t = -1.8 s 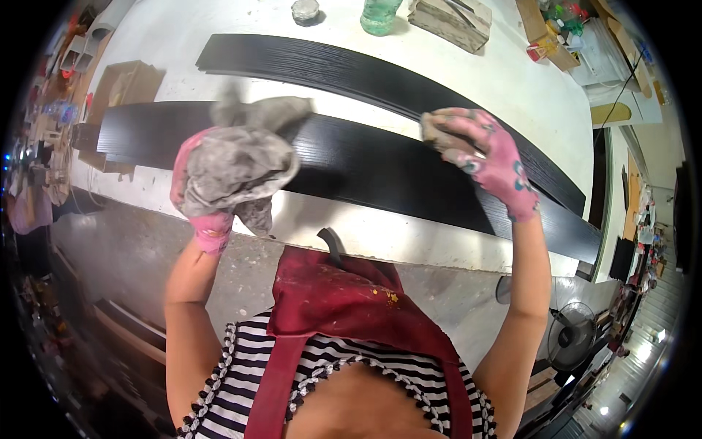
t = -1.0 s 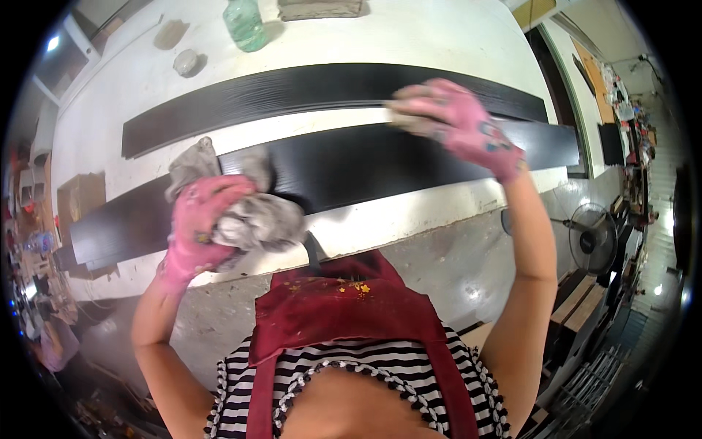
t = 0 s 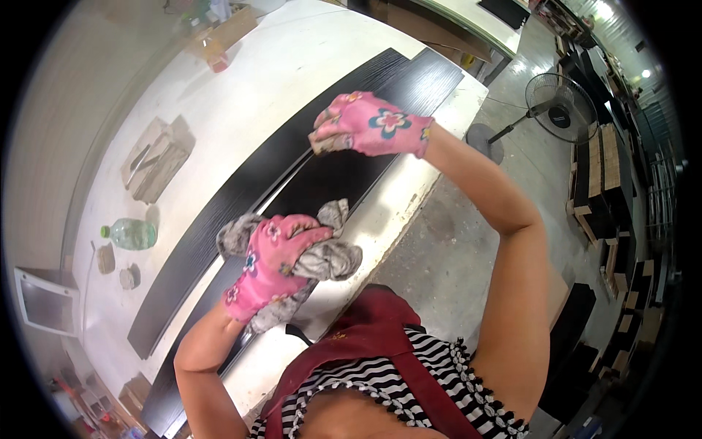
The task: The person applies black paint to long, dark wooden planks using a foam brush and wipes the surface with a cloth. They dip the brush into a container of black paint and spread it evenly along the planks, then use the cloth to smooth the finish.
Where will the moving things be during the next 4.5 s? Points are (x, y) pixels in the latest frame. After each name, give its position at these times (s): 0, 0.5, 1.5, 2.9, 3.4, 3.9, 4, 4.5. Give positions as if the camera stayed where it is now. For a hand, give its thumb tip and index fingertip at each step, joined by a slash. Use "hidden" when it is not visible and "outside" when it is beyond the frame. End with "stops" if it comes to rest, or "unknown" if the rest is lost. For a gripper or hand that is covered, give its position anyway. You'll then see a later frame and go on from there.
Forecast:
stained gray cloth: (313, 258) (312, 262) (314, 136) (178, 358) (186, 374) (175, 393) (198, 356) (183, 374)
small foam brush block: (321, 138) (432, 45) (446, 64) (397, 62) (301, 125) (317, 109) (314, 109) (290, 131)
left hand: (311, 271)/(331, 233) (311, 273)/(326, 239) (302, 132)/(286, 96) (177, 358)/(150, 342) (185, 374)/(155, 364) (173, 392)/(152, 388) (208, 362)/(173, 349) (189, 387)/(168, 372)
right hand: (329, 148)/(321, 145) (434, 48)/(427, 42) (456, 73)/(451, 60) (395, 65)/(393, 50) (316, 138)/(301, 113) (325, 122)/(326, 95) (323, 119)/(324, 95) (301, 145)/(302, 116)

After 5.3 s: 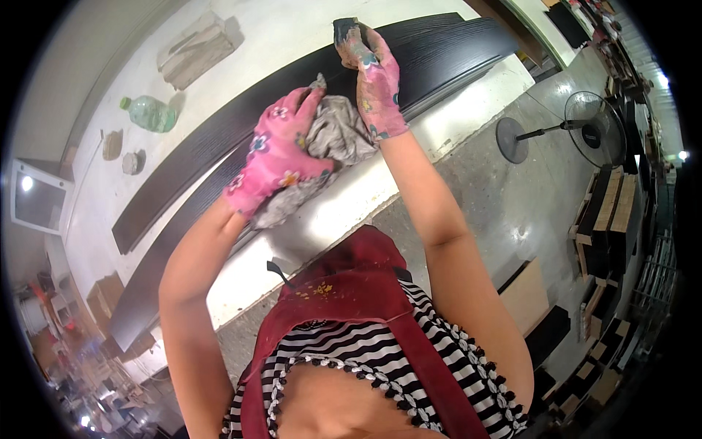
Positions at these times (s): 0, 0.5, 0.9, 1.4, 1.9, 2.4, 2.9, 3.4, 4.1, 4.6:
stained gray cloth: (331, 137) (263, 192) (236, 305) (243, 272) (266, 281) (276, 293) (276, 290) (268, 286) (265, 287) (301, 269)
small foam brush block: (347, 35) (350, 35) (299, 68) (265, 131) (334, 75) (387, 67) (418, 89) (245, 221) (487, 41) (429, 38)
long black wooden plank: (313, 143) (313, 143) (313, 143) (246, 205) (270, 213) (288, 215) (294, 212) (303, 178) (299, 199) (206, 297)
left hand: (327, 162)/(320, 93) (256, 219)/(247, 149) (246, 312)/(231, 281) (253, 276)/(249, 241) (275, 292)/(271, 261) (278, 291)/(275, 261) (270, 289)/(270, 263) (266, 284)/(266, 260) (259, 290)/(261, 268) (284, 262)/(290, 239)
right hand: (354, 38)/(356, 24) (359, 40)/(355, 29) (305, 73)/(308, 43) (270, 136)/(264, 94) (338, 86)/(356, 35) (392, 96)/(416, 35) (399, 112)/(435, 73) (270, 245)/(253, 218) (480, 54)/(490, 27) (426, 56)/(462, 13)

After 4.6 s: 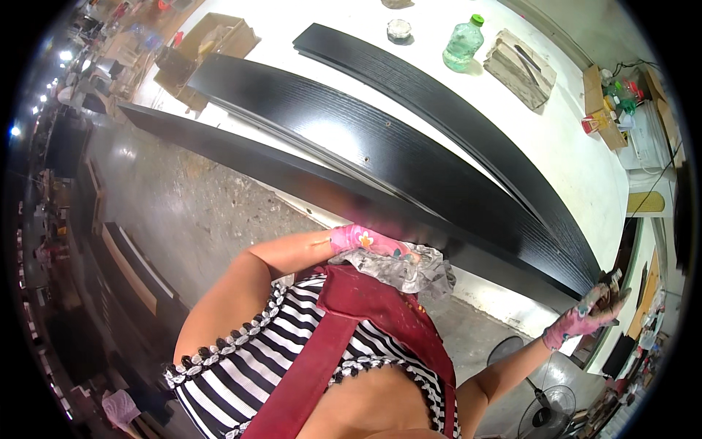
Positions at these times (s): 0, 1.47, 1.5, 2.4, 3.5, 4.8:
stained gray cloth: (408, 270) (394, 270) (387, 268) (223, 101) (261, 157) (262, 161)
small foam brush block: (609, 284) (580, 240) (581, 240) (593, 245) (212, 73) (194, 68)
long black wooden plank: (367, 206) (394, 166) (392, 166) (391, 186) stops
left hand: (411, 255)/(425, 245) (414, 250)/(430, 241) (410, 243)/(427, 233) (222, 104)/(219, 75) (266, 163)/(274, 157) (263, 159)/(274, 154)
right hand: (601, 289)/(626, 294) (583, 236)/(599, 228) (585, 237)/(601, 229) (595, 244)/(606, 240) (219, 75)/(213, 66) (192, 69)/(195, 60)

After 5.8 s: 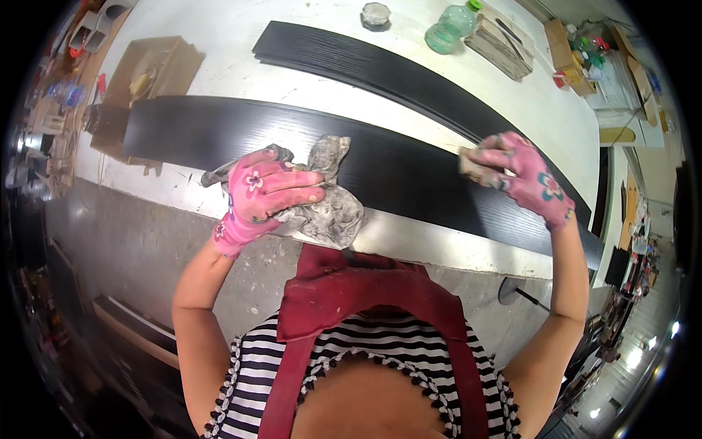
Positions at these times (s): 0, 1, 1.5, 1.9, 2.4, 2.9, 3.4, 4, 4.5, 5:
stained gray cloth: (318, 203) (244, 163) (421, 202) (542, 224) (573, 240) (484, 202) (416, 161) (178, 156) (126, 149) (128, 159)
small foam brush block: (472, 165) (556, 216) (566, 215) (572, 252) (561, 245) (566, 238) (575, 220) (583, 213) (593, 210) (603, 229)
long black wooden plank: (367, 165) (367, 165) (367, 165) (367, 165) (367, 165) (367, 165) (435, 184) (472, 216) (487, 203) (508, 217)
left hand: (300, 200)/(320, 193) (240, 157)/(247, 125) (413, 177)/(447, 157) (549, 213)/(564, 212) (581, 232)/(591, 237) (471, 196)/(507, 189) (379, 172)/(407, 140) (167, 172)/(165, 163) (135, 171)/(133, 171) (137, 165)/(127, 163)
right hand: (484, 181)/(468, 154) (553, 221)/(560, 206) (557, 229)/(571, 222) (564, 266)/(575, 247) (551, 268)/(564, 234) (575, 247)/(575, 231) (578, 231)/(579, 219) (586, 219)/(587, 208) (595, 215)/(606, 209) (605, 234)/(615, 233)

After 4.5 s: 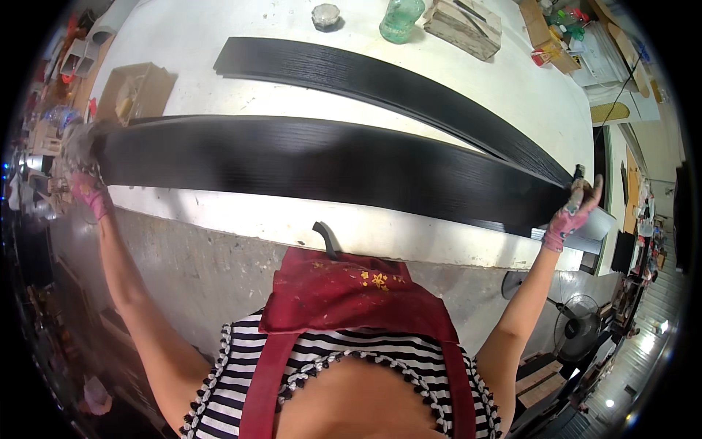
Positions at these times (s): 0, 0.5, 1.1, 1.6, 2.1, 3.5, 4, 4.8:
stained gray cloth: (83, 148) (79, 154) (414, 201) (218, 148) (112, 139) (96, 183) (237, 142) (86, 133)
small foam brush block: (578, 180) (597, 209) (593, 195) (594, 202) hidden (595, 215) (594, 203) (597, 211)
long black wooden plank: (351, 162) (353, 162) (331, 146) (351, 147) (322, 132) (324, 126) (348, 108) (353, 152)
left hand: (88, 164)/(89, 165) (83, 158)/(79, 158) (388, 216)/(414, 174) (188, 161)/(195, 133) (111, 147)/(96, 135) (86, 205)/(85, 192) (246, 152)/(217, 135) (91, 146)/(78, 138)
right hand: (581, 188)/(599, 177) (600, 217)/(616, 215) (604, 201)/(613, 194) (598, 210)/(615, 200) (598, 194)/(613, 190) (599, 206)/(616, 214) (600, 201)/(615, 205) (601, 215)/(616, 211)

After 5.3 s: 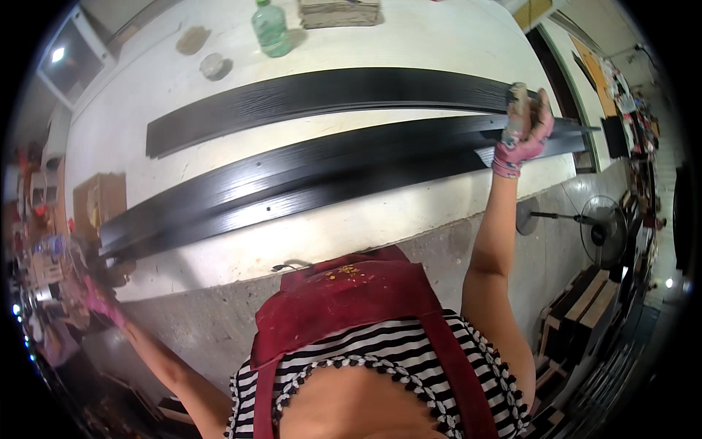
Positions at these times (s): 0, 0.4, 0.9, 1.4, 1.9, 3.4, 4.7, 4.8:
stained gray cloth: (88, 263) (208, 201) (388, 144) (367, 154) (330, 257) (411, 186) (436, 141) (442, 140)
small foam brush block: (519, 104) (517, 107) (521, 113) (547, 112) (485, 87) (469, 77) (450, 68) (449, 69)
long black wooden plank: (335, 167) (443, 159) (488, 127) (443, 147) (365, 154) (435, 119) (372, 90) (381, 87)
left hand: (83, 265)/(73, 259) (214, 233)/(200, 206) (360, 174)/(395, 152) (346, 201)/(341, 169) (288, 238)/(298, 211) (376, 157)/(389, 147) (414, 99)/(415, 100) (415, 97)/(416, 100)
right hand: (512, 107)/(538, 99) (504, 116)/(537, 97) (503, 124)/(543, 100) (540, 117)/(565, 98) (477, 97)/(507, 56) (481, 72)/(454, 60) (455, 62)/(445, 47) (457, 67)/(448, 47)

